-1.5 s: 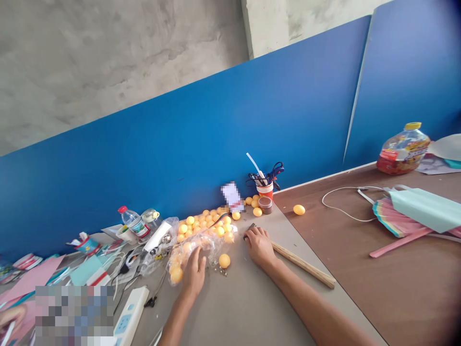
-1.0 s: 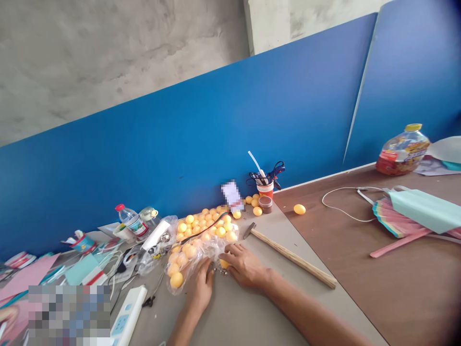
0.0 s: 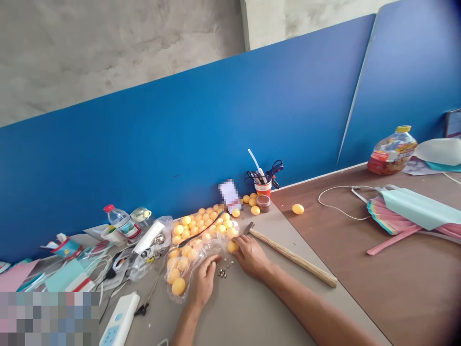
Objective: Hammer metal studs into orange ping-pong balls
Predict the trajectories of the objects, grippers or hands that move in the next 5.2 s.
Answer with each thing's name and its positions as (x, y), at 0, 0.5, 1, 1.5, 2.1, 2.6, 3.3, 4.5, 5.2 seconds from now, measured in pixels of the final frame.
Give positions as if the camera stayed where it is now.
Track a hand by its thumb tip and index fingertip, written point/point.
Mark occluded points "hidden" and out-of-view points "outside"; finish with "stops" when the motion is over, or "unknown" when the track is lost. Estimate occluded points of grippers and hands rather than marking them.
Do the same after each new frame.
orange ping-pong ball: (233, 246) (232, 245) (233, 244) (231, 248) (229, 251) (231, 248) (229, 249) (226, 263) (225, 265)
left hand: (214, 262)/(221, 256) (228, 278)/(231, 256) (229, 278)/(234, 258) (217, 264)/(222, 258) (219, 267)/(224, 254) (219, 266)/(224, 256) (217, 263)/(221, 253) (221, 274)/(222, 259) (222, 273)/(224, 258)
right hand: (236, 252)/(231, 244) (236, 251)/(232, 243) (237, 251)/(231, 243) (235, 255)/(230, 246) (235, 258)/(229, 248) (236, 255)/(231, 245) (238, 255)/(229, 244) (240, 266)/(238, 269) (230, 273)/(226, 264)

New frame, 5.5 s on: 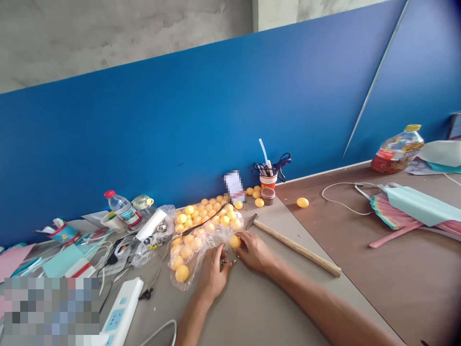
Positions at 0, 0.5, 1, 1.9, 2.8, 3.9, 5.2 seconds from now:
left hand: (226, 262)/(225, 245) (223, 261)/(226, 251) (224, 260)/(228, 256) (222, 264)/(227, 256) (220, 259)/(224, 262) (221, 253)/(223, 255) (223, 253)/(223, 253)
right hand: (238, 248)/(234, 239) (242, 242)/(240, 232) (242, 242)/(238, 231) (246, 243)/(237, 229) (259, 228)/(258, 225) (236, 251)/(230, 237) (239, 248)/(232, 241)

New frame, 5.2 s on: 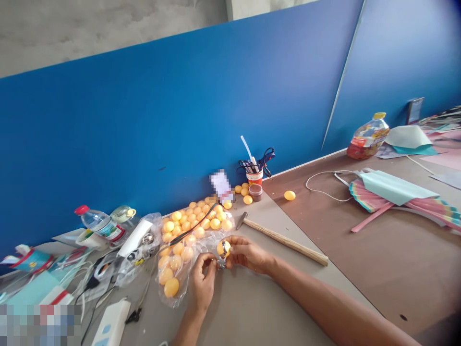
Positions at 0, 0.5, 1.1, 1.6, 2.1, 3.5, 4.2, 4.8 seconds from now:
orange ping-pong ball: (223, 248) (224, 255) (228, 259) (218, 253) (222, 253) (225, 263) (204, 252) (209, 254)
left hand: (214, 259)/(214, 259) (214, 260)/(216, 260) (225, 264)/(223, 268) (214, 256)/(210, 260) (219, 257)/(217, 262) (230, 268)/(223, 250) (202, 250)/(211, 250) (206, 251)/(219, 244)
right hand: (229, 252)/(222, 246) (225, 245)/(225, 260) (225, 247)/(221, 265) (225, 257)/(221, 248) (225, 253)/(222, 251) (222, 249)/(226, 270) (228, 250)/(227, 249) (226, 262)/(221, 264)

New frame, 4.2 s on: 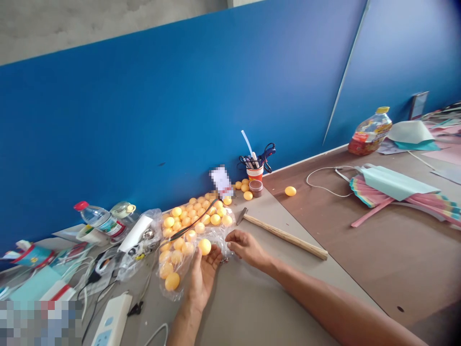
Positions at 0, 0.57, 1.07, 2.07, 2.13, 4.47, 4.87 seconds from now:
orange ping-pong ball: (205, 247) (209, 248) (206, 248) (200, 247) (200, 247) hidden (219, 251)
left hand: (202, 245)/(211, 244) (206, 246)/(219, 239) unknown
right hand: (228, 245)/(227, 244) (226, 256)/(221, 259) (235, 243)/(231, 243) (233, 240)/(233, 240) (233, 240)/(233, 240) (228, 239)/(229, 239) (227, 245)/(228, 242)

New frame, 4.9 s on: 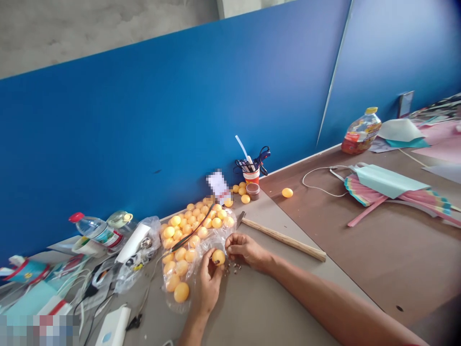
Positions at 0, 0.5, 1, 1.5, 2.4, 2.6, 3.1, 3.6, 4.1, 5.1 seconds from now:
orange ping-pong ball: (218, 258) (221, 261) (225, 261) (223, 260) (217, 259) (217, 258) (217, 259) (224, 262) stops
left hand: (222, 261)/(215, 250) (222, 265)/(219, 252) (225, 267)/(223, 256) (222, 265)/(221, 254) (217, 263)/(215, 252) (217, 262)/(215, 251) (217, 264)/(216, 251) (224, 266)/(222, 255) stops
right hand: (226, 251)/(227, 248) (226, 258)/(225, 256) (229, 259)/(227, 259) (228, 248)/(231, 248) (231, 243)/(232, 241) (231, 243)/(232, 242) (229, 251)/(230, 249) (230, 260)/(226, 258) (231, 260)/(227, 263) (233, 262)/(229, 266)

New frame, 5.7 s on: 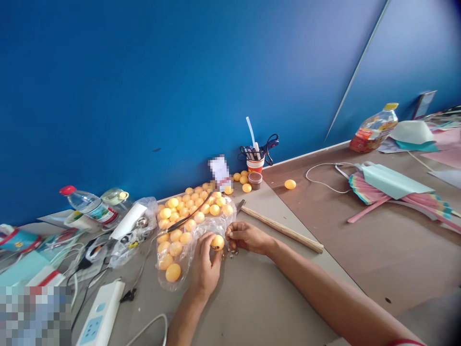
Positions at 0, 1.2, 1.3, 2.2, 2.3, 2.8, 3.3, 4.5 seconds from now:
left hand: (216, 247)/(216, 235) (223, 252)/(221, 241) (222, 252)/(221, 241) (224, 251)/(223, 244) (223, 251)/(223, 244) (223, 250)/(222, 243) (222, 250)/(221, 243) (219, 250)/(221, 237)
right hand: (229, 237)/(229, 236) (230, 247)/(226, 249) (230, 247)/(226, 250) (229, 246)/(226, 245) (229, 246)/(226, 246) (229, 247)/(226, 250) (227, 246)/(226, 243) (234, 238)/(224, 238)

